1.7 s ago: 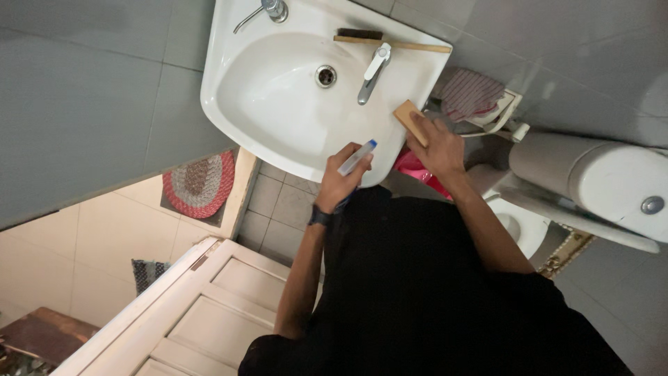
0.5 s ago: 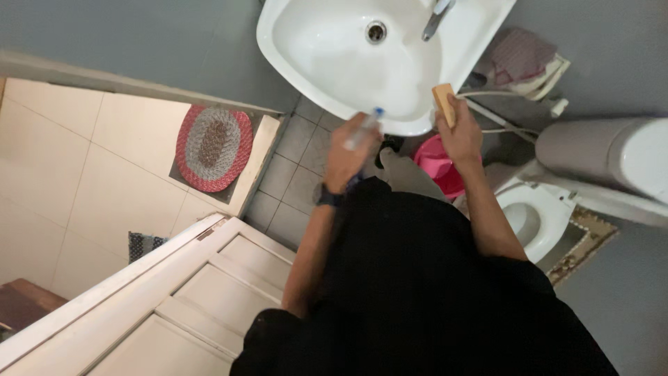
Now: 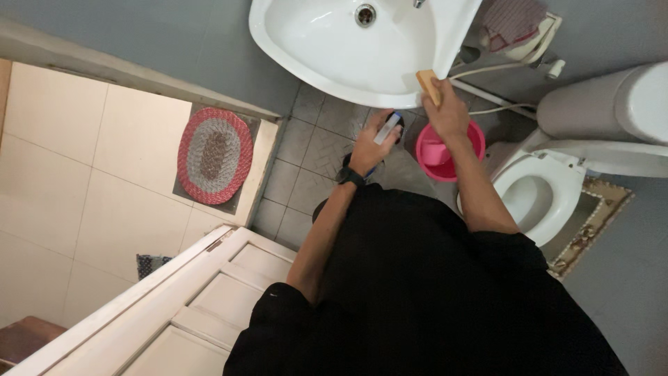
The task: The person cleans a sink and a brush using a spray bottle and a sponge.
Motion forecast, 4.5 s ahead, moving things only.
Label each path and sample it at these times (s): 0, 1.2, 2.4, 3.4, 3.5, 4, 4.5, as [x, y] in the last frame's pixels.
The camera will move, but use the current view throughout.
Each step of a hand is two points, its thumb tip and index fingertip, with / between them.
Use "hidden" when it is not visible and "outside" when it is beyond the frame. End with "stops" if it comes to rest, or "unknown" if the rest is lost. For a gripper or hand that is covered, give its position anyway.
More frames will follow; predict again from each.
blue spray bottle: [387, 131] [362, 128] [342, 126] [337, 132] [343, 121] [393, 56] [423, 20]
orange sponge: [429, 87] [427, 93] [365, 105] [450, 72] [461, 52] outside outside
left hand: [399, 130]/[391, 110] [375, 125]/[359, 118] [353, 116]/[340, 114] [339, 101]/[328, 95] [344, 85]/[332, 79] [389, 24]/[387, 32] outside/[410, 2]
right hand: [425, 96]/[435, 81] [419, 105]/[433, 84] [361, 119]/[370, 93] [442, 83]/[464, 70] [450, 66]/[478, 53] [456, 16]/outside [451, 27]/outside

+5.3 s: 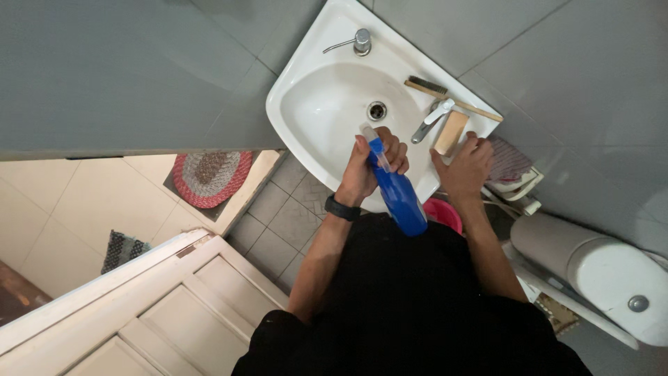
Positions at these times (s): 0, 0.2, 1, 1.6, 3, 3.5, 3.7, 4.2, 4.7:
blue spray bottle: [395, 190] [385, 189] [312, 198] [306, 190] [312, 135] [299, 123] [293, 125] [289, 125] [297, 111]
long wooden brush: [452, 100] [452, 100] [452, 100] [452, 100] [381, 141] [363, 155] [357, 154] [357, 130] [357, 100]
left hand: [352, 136]/[381, 155] [344, 135]/[373, 155] [321, 168]/[335, 172] [316, 181]/[314, 173] [327, 100]/[320, 112] [320, 92]/[311, 104] [316, 98]/[309, 106] [311, 96]/[305, 106] [314, 92]/[309, 103]
right hand: [432, 153]/[471, 134] [429, 149]/[468, 129] [335, 183]/[340, 179] [342, 169]/[338, 166] [385, 168]/[390, 164] [356, 181]/[362, 180] [355, 179]/[359, 180] [363, 151]/[362, 157] [362, 117]/[370, 127]

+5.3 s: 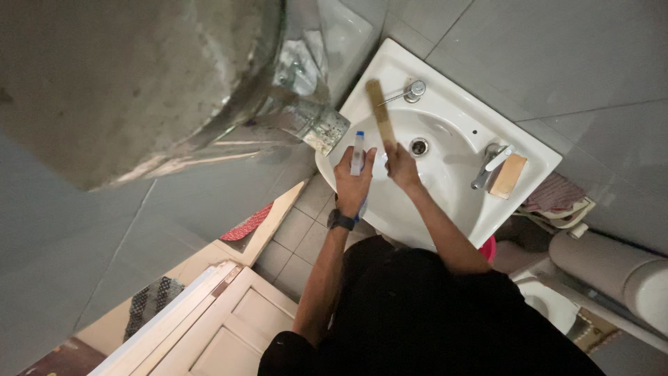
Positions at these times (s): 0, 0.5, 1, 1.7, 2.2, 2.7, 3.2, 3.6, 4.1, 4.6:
blue spray bottle: [358, 167] [354, 175] [352, 183] [346, 191] [348, 192] [344, 191] [346, 189] [349, 190] [341, 189] [347, 197]
long wooden brush: [384, 122] [377, 131] [375, 133] [381, 122] [375, 129] [388, 124] [398, 109] [392, 118] [395, 111] [397, 112]
left hand: [374, 150]/[367, 158] [368, 157]/[363, 165] [367, 167]/[361, 168] [358, 172]/[354, 171] [361, 176]/[358, 173] [357, 175]/[354, 174] [358, 173]/[355, 171] [361, 173]/[358, 172] [352, 175]/[349, 171] [356, 190]/[353, 180]
right hand: [389, 146]/[389, 159] [385, 151]/[388, 163] [387, 151]/[390, 162] [386, 144]/[387, 154] [384, 149]/[388, 160] [398, 141]/[400, 151] [404, 133]/[406, 146] [400, 139]/[402, 152] [400, 135]/[402, 149] [400, 141]/[400, 144]

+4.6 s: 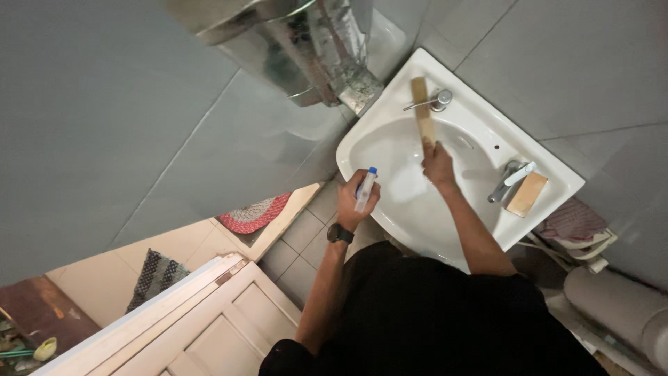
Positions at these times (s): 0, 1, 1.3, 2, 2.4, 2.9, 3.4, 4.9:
blue spray bottle: [365, 192] [367, 197] [367, 196] [370, 199] [368, 202] [362, 203] [358, 206] [356, 205]
long wooden brush: [424, 118] [409, 125] [392, 135] [366, 157] [388, 137] [401, 138] [388, 146] [392, 140]
left hand: [376, 187]/[374, 176] [377, 189]/[374, 180] [378, 189]/[374, 179] [380, 192]/[376, 177] [378, 194]/[375, 181] [373, 195]/[371, 183] [371, 199]/[368, 186] [367, 200]/[366, 185]
right hand: [423, 148]/[422, 151] [411, 147]/[413, 157] [403, 157]/[406, 162] [393, 180]/[395, 176] [402, 169]/[403, 162] [405, 157]/[404, 170] [395, 168]/[400, 175] [398, 160]/[401, 175]

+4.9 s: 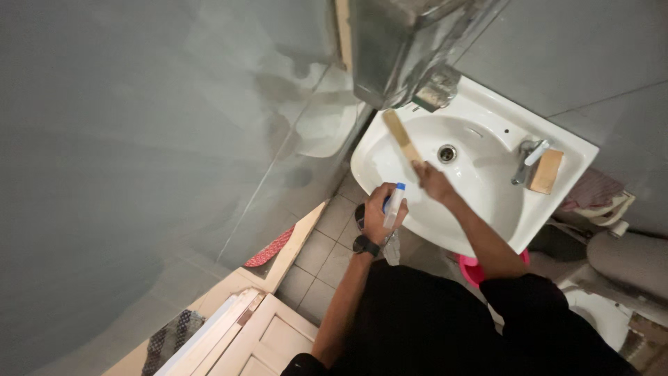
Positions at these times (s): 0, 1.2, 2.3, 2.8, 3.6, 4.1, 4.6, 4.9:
blue spray bottle: [392, 209] [397, 209] [406, 184] [389, 161] [385, 170] [383, 161] [384, 165] [381, 169]
long wooden brush: [404, 143] [422, 133] [409, 141] [415, 143] [426, 134] [425, 137] [437, 145] [427, 151]
left hand: [403, 201]/[398, 188] [406, 202]/[399, 188] [419, 181]/[405, 168] [404, 153]/[391, 161] [398, 165]/[386, 172] [396, 157]/[385, 165] stops
right hand: [415, 161]/[419, 174] [423, 157]/[426, 170] [420, 165]/[425, 173] [421, 164]/[425, 180] [427, 146]/[430, 161] [429, 153]/[430, 169] [437, 151]/[436, 166] [425, 144]/[423, 156]

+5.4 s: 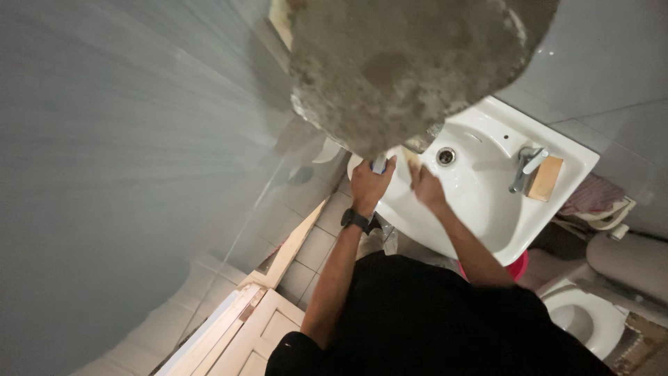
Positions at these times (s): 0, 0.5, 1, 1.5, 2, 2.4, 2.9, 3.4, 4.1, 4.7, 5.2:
blue spray bottle: [379, 167] [379, 166] [376, 163] [380, 162] [379, 163] [377, 168] [375, 172] [367, 190] [353, 200] [353, 205] [358, 211]
long wooden brush: [411, 160] [397, 167] [394, 170] [393, 174] [395, 174] [418, 133] [422, 136] [423, 143] [401, 147] [396, 155] [401, 163]
left hand: [394, 159]/[381, 162] [391, 162]/[386, 151] [395, 155]/[386, 161] [398, 156]/[388, 154] [397, 158]/[386, 162] [395, 158]/[380, 166] [390, 164]/[377, 157] [382, 169]/[372, 170] [366, 183]/[361, 188] [363, 191]/[360, 195] [366, 200]/[359, 202]
right hand: [412, 164]/[417, 174] [401, 181]/[405, 190] [399, 185]/[403, 195] [398, 190]/[404, 197] [397, 185]/[402, 193] [416, 152]/[420, 161] [418, 144]/[426, 156] [417, 151]/[420, 162] [400, 164]/[401, 177] [405, 181]/[413, 181] [412, 182]/[423, 184]

